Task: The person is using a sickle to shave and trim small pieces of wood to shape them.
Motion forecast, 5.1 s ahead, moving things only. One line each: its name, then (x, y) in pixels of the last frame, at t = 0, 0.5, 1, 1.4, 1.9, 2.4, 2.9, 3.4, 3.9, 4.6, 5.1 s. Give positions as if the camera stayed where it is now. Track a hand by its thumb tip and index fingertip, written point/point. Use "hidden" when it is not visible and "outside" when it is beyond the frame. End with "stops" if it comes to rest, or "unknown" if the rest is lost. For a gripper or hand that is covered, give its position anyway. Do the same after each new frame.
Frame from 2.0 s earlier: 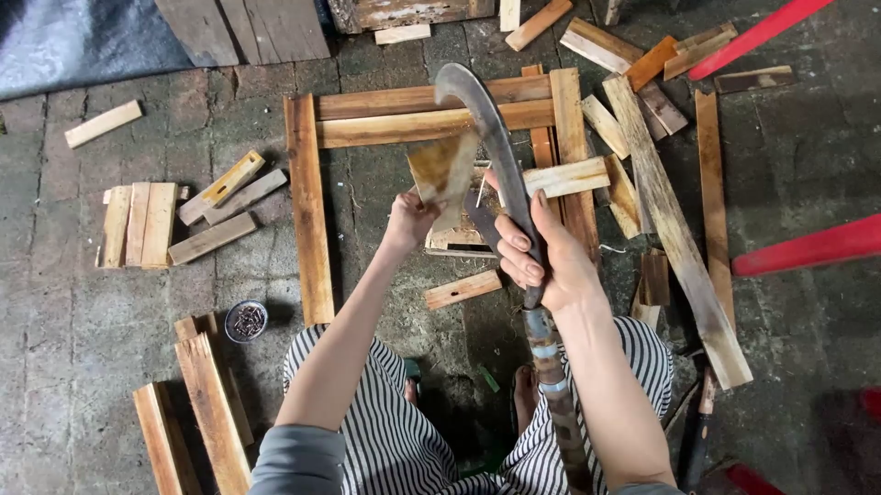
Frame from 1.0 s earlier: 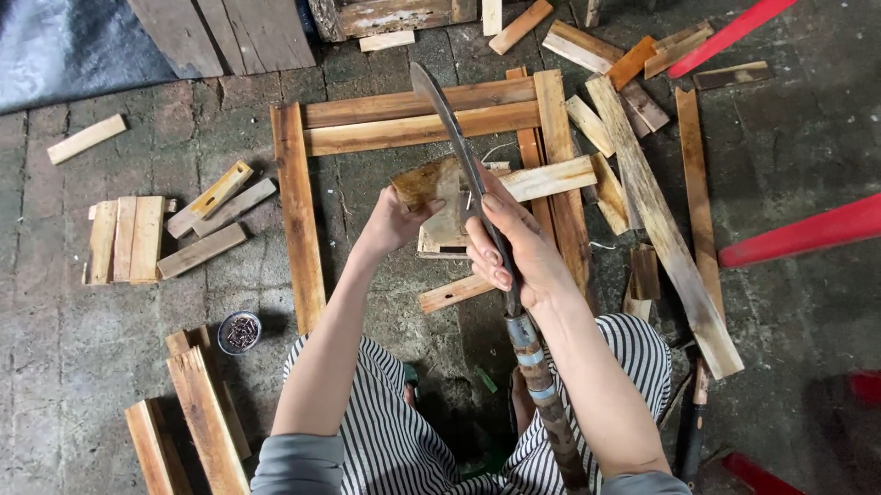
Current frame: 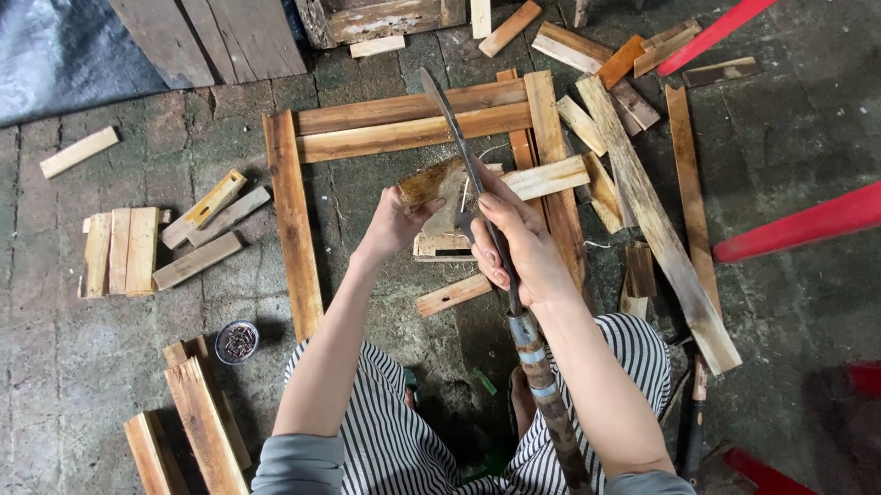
long-handled sickle: (508, 268) (514, 270) (512, 272) (500, 283) (441, 333) (438, 342) (440, 333) (441, 333) (438, 324) (436, 319) (441, 317)
pale wooden plank with brown patch: (439, 194) (438, 194) (439, 194) (427, 208) (380, 262) (379, 266) (378, 261) (372, 260) (373, 251) (382, 247) (383, 248)
left hand: (445, 205)/(443, 198) (446, 207)/(437, 215) (447, 202)/(432, 215) (433, 216)/(416, 226) (385, 267)/(372, 271) (384, 276)/(373, 279) (378, 272)/(377, 263) (370, 269)/(370, 255) (372, 261)/(366, 249) (384, 257)/(377, 245) (382, 258)/(374, 250)
right hand: (486, 202)/(467, 161) (492, 202)/(468, 165) (489, 204)/(468, 165) (477, 227)/(455, 186) (403, 277)/(385, 246) (403, 293)/(385, 257) (406, 282)/(387, 251) (403, 281)/(386, 249) (401, 272)/(379, 238) (400, 265)/(382, 227) (405, 263)/(389, 226)

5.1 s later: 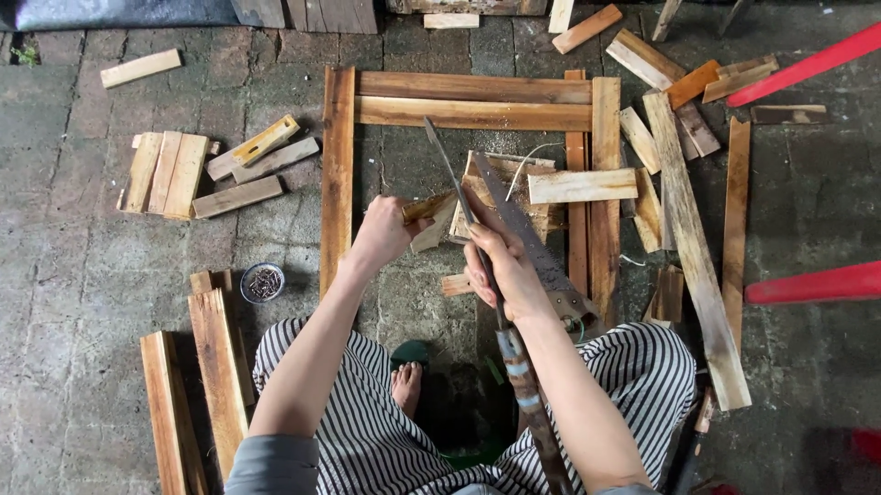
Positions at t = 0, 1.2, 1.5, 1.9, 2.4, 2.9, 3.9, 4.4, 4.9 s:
long-handled sickle: (496, 289) (498, 297) (493, 297) (486, 292) (483, 294) (475, 290) (468, 284) (487, 264) (487, 272)
pale wooden plank with brown patch: (431, 217) (429, 211) (428, 212) (425, 212) (430, 213) (429, 204) (423, 195) (425, 195) (428, 200)
left hand: (428, 227)/(421, 218) (428, 226)/(421, 220) (427, 222)/(424, 216) (424, 222)/(425, 204) (421, 212)/(423, 202) (415, 204)/(424, 198) (402, 201)/(413, 194) (418, 195)/(412, 197) (417, 204)/(415, 205)
right hand: (473, 229)/(460, 191) (474, 238)/(462, 196) (456, 248)/(461, 200) (451, 241)/(450, 200) (450, 249)/(451, 197) (443, 252)/(442, 195) (443, 234)/(457, 204) (452, 223)/(452, 176) (448, 232)/(445, 183)

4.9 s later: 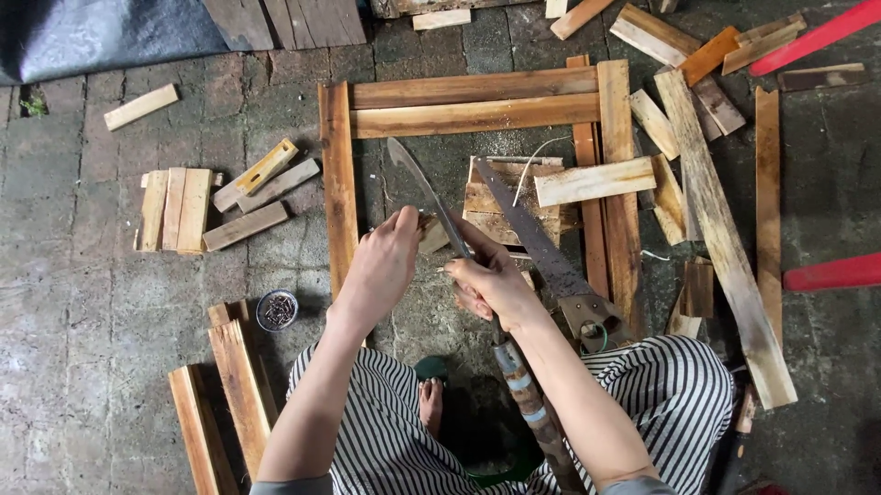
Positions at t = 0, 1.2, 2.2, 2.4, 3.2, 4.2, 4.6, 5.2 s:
long-handled sickle: (493, 307) (485, 315) (501, 348) (487, 356) (481, 357) (478, 347) (488, 353) (475, 345)
pale wooden plank with brown patch: (425, 234) (425, 238) (416, 250) (414, 250) (419, 252) stops
left hand: (414, 239)/(412, 240) (412, 242)/(421, 232) (398, 256)/(404, 244) (389, 251)/(398, 240) (388, 258)/(398, 242) (398, 260)/(402, 250) (395, 264)/(399, 251) (405, 268)/(400, 259)
right hand: (447, 270)/(441, 215) (448, 273)/(440, 225) (472, 343)/(443, 335) (466, 342)/(445, 332) (457, 353)/(452, 350) (461, 341)/(443, 334) (470, 351)/(456, 343) (462, 341)/(446, 338)

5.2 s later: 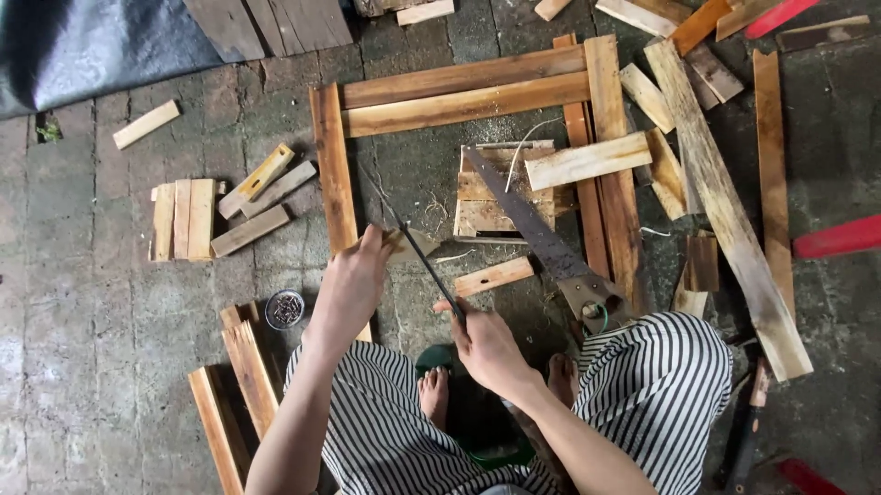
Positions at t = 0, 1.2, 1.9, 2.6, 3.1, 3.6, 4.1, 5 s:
long-handled sickle: (467, 327) (485, 336) (480, 323) (474, 319) (483, 319) (482, 321) (490, 322) (545, 308)
pale wooden plank with brown patch: (405, 243) (399, 240) (403, 239) (401, 237) (393, 233) (396, 233) (397, 226) (370, 188)
left hand: (390, 255)/(385, 247) (383, 247)/(387, 240) (390, 249)/(388, 242) (382, 251)/(382, 239) (377, 245)/(378, 235) (381, 242)/(379, 238) (378, 221)/(386, 220) (292, 132)/(296, 129)
right hand: (453, 324)/(438, 322) (452, 360)/(435, 334) (458, 305)/(437, 303) (454, 303)/(433, 302) (460, 307)/(466, 315) (461, 304)/(470, 322) (464, 331)/(457, 338) (519, 310)/(520, 329)

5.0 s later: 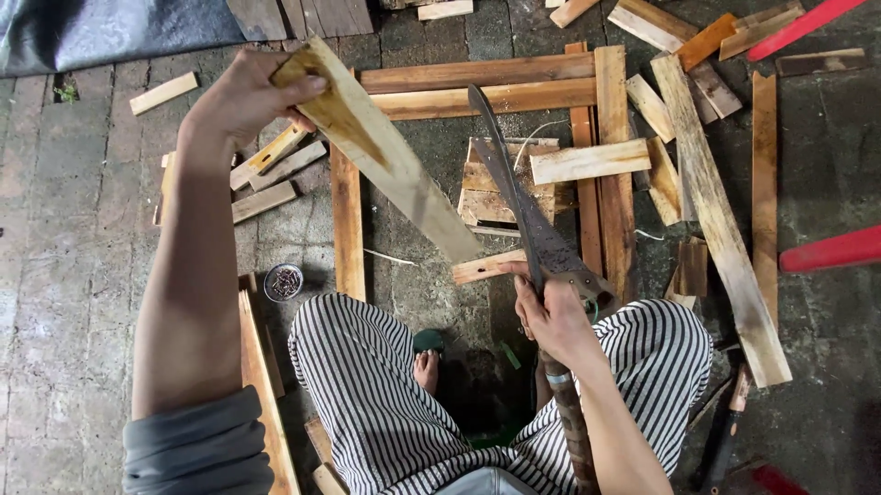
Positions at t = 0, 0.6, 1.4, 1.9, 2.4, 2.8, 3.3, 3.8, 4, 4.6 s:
long-handled sickle: (540, 285) (542, 286) (496, 271) (490, 256) (480, 251) (464, 259) (456, 257) stops
pale wooden plank with brown patch: (384, 155) (384, 146) (412, 175) (400, 195) (417, 196) stops
left hand: (317, 92)/(321, 91) (332, 83)/(335, 81) (394, 169)/(401, 152) (387, 191)/(395, 168) (408, 193)/(410, 190) (397, 198)/(397, 201) (393, 208)/(397, 202) (392, 203)/(400, 187) (391, 203)/(400, 194) (391, 204)/(406, 192)
right hand: (515, 283)/(514, 304) (520, 279)/(516, 242) (471, 263)/(464, 204) (481, 206)/(436, 200) (459, 180)/(431, 164) (432, 193)/(415, 171) (425, 201)/(409, 169) (422, 199)/(411, 166) (424, 200)/(412, 168) (426, 206)/(417, 173)

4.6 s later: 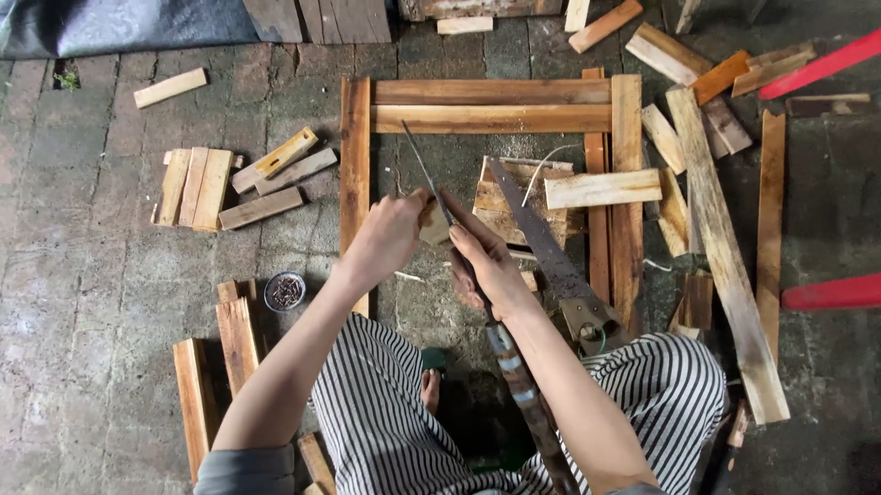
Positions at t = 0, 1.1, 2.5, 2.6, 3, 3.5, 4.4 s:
long-handled sickle: (480, 293) (486, 293) (488, 314) (487, 317) (487, 315) (489, 316) (484, 309)
left hand: (412, 225)/(426, 213) (424, 222)/(424, 219) (411, 230)/(409, 225) (411, 228)/(410, 221) (416, 232)/(415, 226) stops
right hand: (453, 233)/(444, 198) (460, 231)/(449, 202) (473, 299)/(455, 286) (477, 303)/(457, 290) (474, 309)/(456, 296) (475, 303)/(456, 292) (467, 292)/(449, 271)

